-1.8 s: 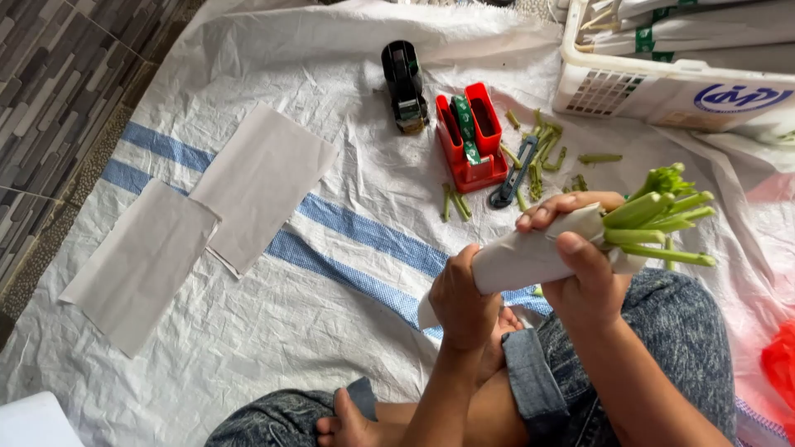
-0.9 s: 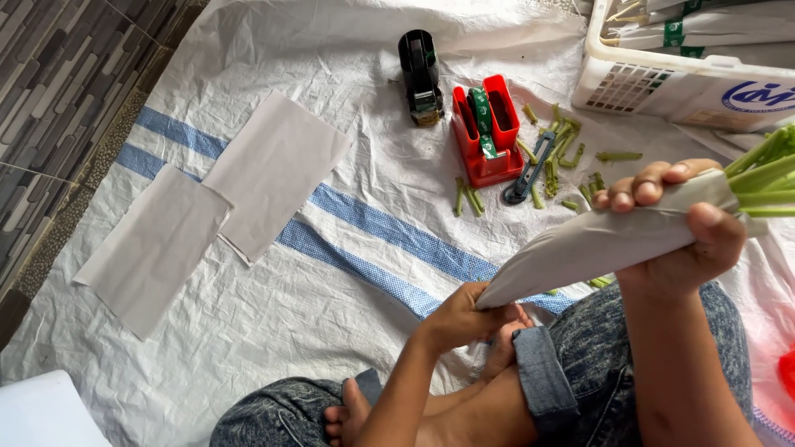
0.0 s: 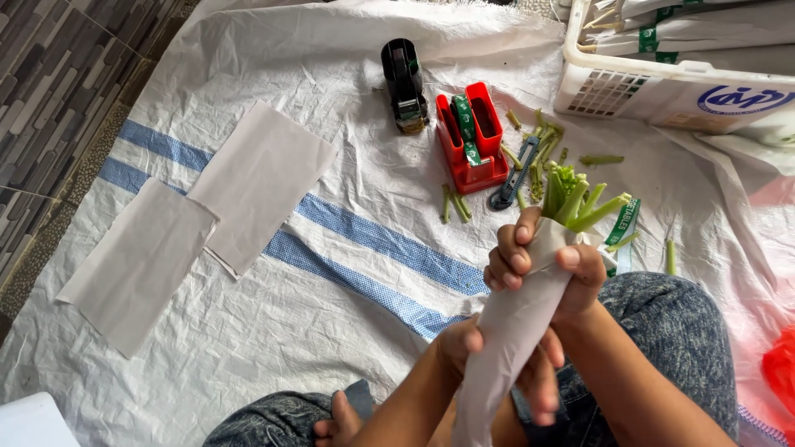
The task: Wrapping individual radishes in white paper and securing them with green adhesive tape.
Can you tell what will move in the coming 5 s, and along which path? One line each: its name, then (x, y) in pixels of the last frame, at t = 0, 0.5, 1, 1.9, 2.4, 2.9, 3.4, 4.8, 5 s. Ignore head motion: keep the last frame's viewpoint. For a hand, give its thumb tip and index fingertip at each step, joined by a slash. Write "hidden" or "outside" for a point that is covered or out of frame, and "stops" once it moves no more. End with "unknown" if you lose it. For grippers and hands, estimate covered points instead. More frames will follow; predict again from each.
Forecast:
paper-wrapped radish with green stalks: (522, 304) (503, 260) (508, 246) (514, 283) (457, 232) (487, 233) (526, 211) (519, 167) (540, 201)
left hand: (472, 342)/(556, 360) (517, 323)/(494, 288) (493, 297)/(468, 268) (510, 363)/(525, 344) (492, 286)/(461, 261) (505, 303)/(501, 283) (528, 320)/(531, 327) (499, 185)/(507, 182) (494, 184)/(501, 195)
right hand: (566, 254)/(525, 238) (528, 204)/(497, 186) (506, 238)/(511, 198) (530, 283)/(490, 237) (443, 278)/(429, 245) (475, 266)/(463, 242) (509, 233)/(500, 207) (498, 161)/(503, 162) (521, 200)/(523, 201)

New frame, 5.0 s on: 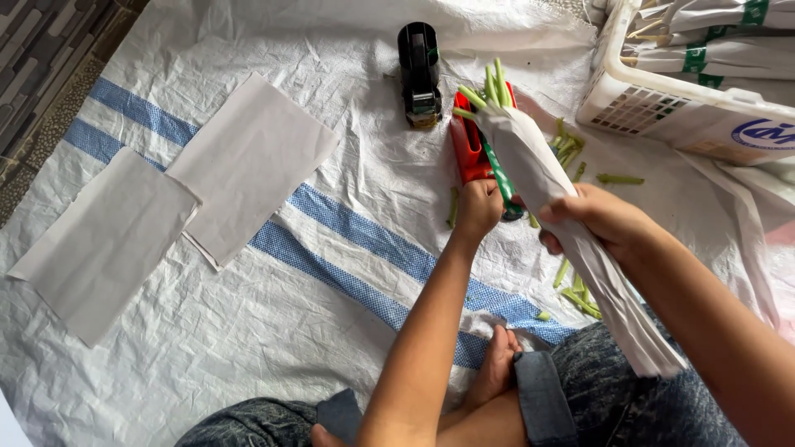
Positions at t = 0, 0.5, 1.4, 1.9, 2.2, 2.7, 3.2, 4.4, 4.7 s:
paper-wrapped radish with green stalks: (559, 217) (569, 245) (568, 230) (549, 199) (548, 200) (552, 202) (554, 207) (587, 250) (591, 279)
strip of green printed tape: (501, 180) (506, 197) (485, 184) (486, 190) (483, 193) (487, 198) (491, 199) (499, 235) (492, 269)
left hand: (502, 190)/(508, 202) (513, 221)/(513, 223) (485, 210)/(484, 212) (488, 220)/(487, 220) (485, 225)/(486, 225) (484, 224)/(468, 215) (492, 217)/(477, 215) (503, 198)/(499, 198) (480, 248)/(480, 240)
right hand: (541, 214)/(539, 214) (548, 241)/(547, 244) (565, 252)/(552, 237) (552, 221)/(543, 208) (554, 221)/(545, 210) (559, 223)/(550, 213) (563, 227)/(552, 217) (582, 266)/(558, 251) (590, 294)/(570, 248)

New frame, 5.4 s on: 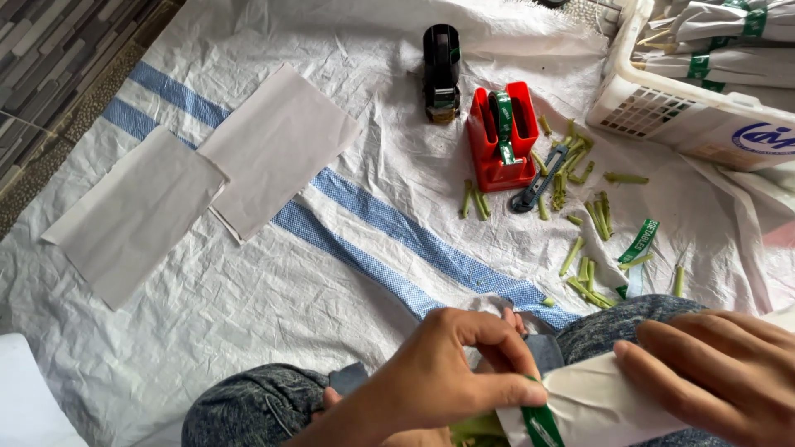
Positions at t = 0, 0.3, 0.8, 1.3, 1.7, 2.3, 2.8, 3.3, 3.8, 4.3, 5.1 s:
paper-wrapped radish with green stalks: (627, 391) (644, 405) (639, 380) (565, 342) (523, 292) (517, 318) (520, 287) (539, 161) (548, 180) (570, 226) (633, 219)
strip of green printed tape: (540, 422) outside outside (490, 442) (520, 409) (540, 391) (557, 376) (558, 226) (575, 247) (609, 304) (738, 222)
strip of green printed tape: hidden hidden hidden hidden hidden hidden hidden (502, 156) (503, 163) (514, 186) (497, 164)
left hand: (532, 399)/(526, 389) (545, 430)/(542, 423) (524, 428)/(538, 415) (538, 417)/(549, 383) (555, 366)/(522, 313) (502, 228)/(530, 210) (458, 158)/(471, 190) (486, 175)/(506, 181) (487, 162)/(503, 177) (518, 206)/(516, 210) (492, 193)/(496, 190)
right hand: (658, 396)/(623, 360) (664, 409)/(630, 380) (624, 393)/(605, 379) (553, 339)/(509, 324) (523, 329)/(503, 265) (537, 343)/(483, 330) (528, 293)/(478, 291) (528, 155)/(530, 165) (540, 171)/(535, 180) (568, 231)/(555, 231) (635, 218)/(625, 202)

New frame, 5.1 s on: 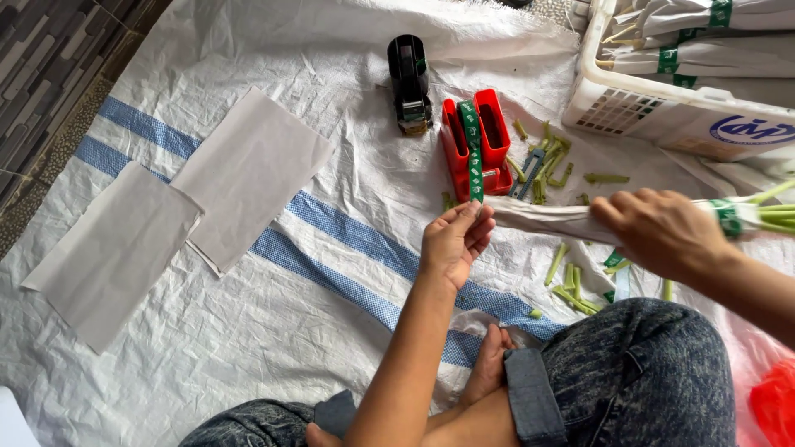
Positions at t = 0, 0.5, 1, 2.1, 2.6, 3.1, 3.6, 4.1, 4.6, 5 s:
paper-wrapped radish with green stalks: (621, 221) (545, 197) (540, 187) (546, 216) (549, 225) (543, 225) (553, 248) (548, 301) (566, 323) (563, 312)
strip of green printed tape: (727, 219) (626, 186) (621, 175) hidden (633, 214) (628, 212) (630, 235) (647, 266) (695, 280) hidden
strip of green printed tape: (476, 178) (479, 188) (478, 198) (487, 201) (489, 210) (488, 210) (481, 236) (465, 307) (488, 336) (494, 292)
left hand: (473, 207)/(478, 204) (480, 216)/(482, 216) (480, 227)/(480, 226) (435, 192)/(431, 195) (486, 182)/(486, 199) (485, 181)/(485, 191) (480, 219)/(478, 213) (460, 282)/(471, 266) (478, 337)/(504, 312) (476, 325)/(487, 305)
right hand: (623, 221)/(611, 205) (552, 218)/(534, 185) (544, 210)/(528, 173) (553, 235)/(541, 206) (557, 242)/(532, 208) (556, 241)/(533, 211) (557, 264)/(532, 240) (545, 314)/(521, 287) (584, 347)/(544, 294) (587, 364)/(565, 302)

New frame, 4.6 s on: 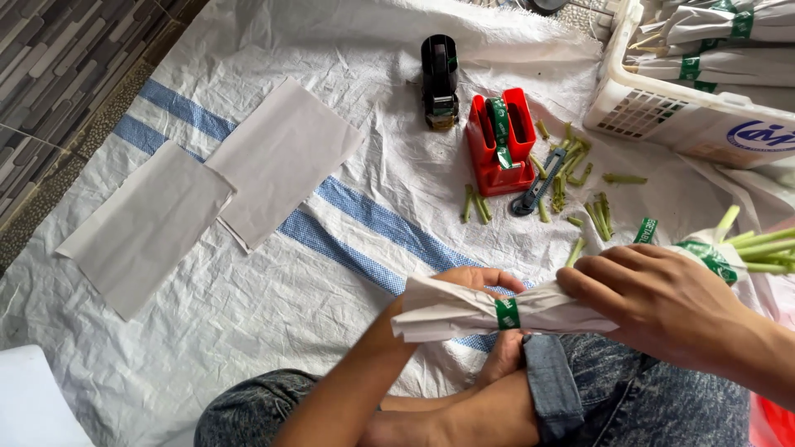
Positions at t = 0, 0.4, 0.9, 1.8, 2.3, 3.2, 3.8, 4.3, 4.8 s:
paper-wrapped radish with green stalks: (584, 302) (582, 292) (582, 299) (443, 346) (422, 347) (414, 372) (381, 342) (485, 301) outside
strip of green printed tape: (711, 261) hidden hidden hidden hidden (516, 443) (472, 334) (583, 297) outside
strip of green printed tape: (507, 313) (516, 269) (534, 269) (432, 303) (410, 301) (403, 321) (317, 326) (414, 293) (748, 79)
left hand: (498, 312)/(522, 292) (499, 297)/(510, 279) (443, 299)/(448, 301) (425, 330)/(434, 346) (406, 322)/(412, 336) (379, 313)/(383, 263) (305, 295)/(310, 319) (401, 290)/(433, 260) (426, 295)/(443, 282)
right hand: (599, 326)/(564, 273) (603, 339)/(583, 282) (604, 342)/(594, 295) (499, 373)/(486, 318) (470, 372)/(474, 323) (450, 402)/(447, 345) (401, 428)/(394, 376) (525, 294)/(492, 315) outside

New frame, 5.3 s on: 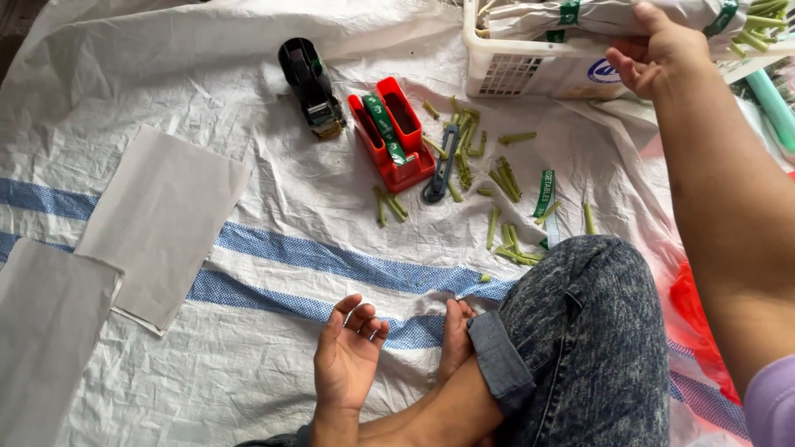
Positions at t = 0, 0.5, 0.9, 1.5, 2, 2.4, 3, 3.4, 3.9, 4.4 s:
paper-wrapped radish with green stalks: (627, 15) (516, 12) hidden hidden hidden hidden hidden hidden hidden hidden
sheet of white paper: (43, 341) (43, 341) (43, 341) (43, 341) (43, 341) (43, 341) (25, 356) (27, 358) outside (199, 360)
left hand: (338, 316)/(356, 297) (339, 306)/(343, 309) (153, 305)/(153, 301) (85, 326)/(90, 322) (117, 337)/(114, 337) (140, 289)/(119, 295) (129, 294)/(129, 303) (137, 298)/(137, 304) outside (288, 293)/(289, 290)
right hand: (647, 2)/(634, 26) (468, 174)/(480, 190) (431, 323)/(418, 307) (441, 320)/(437, 314) (434, 326)/(435, 320) (432, 329)/(432, 323) (436, 332)/(434, 325) (433, 334)/(432, 328) (433, 338)/(429, 331) (413, 320)/(414, 313)

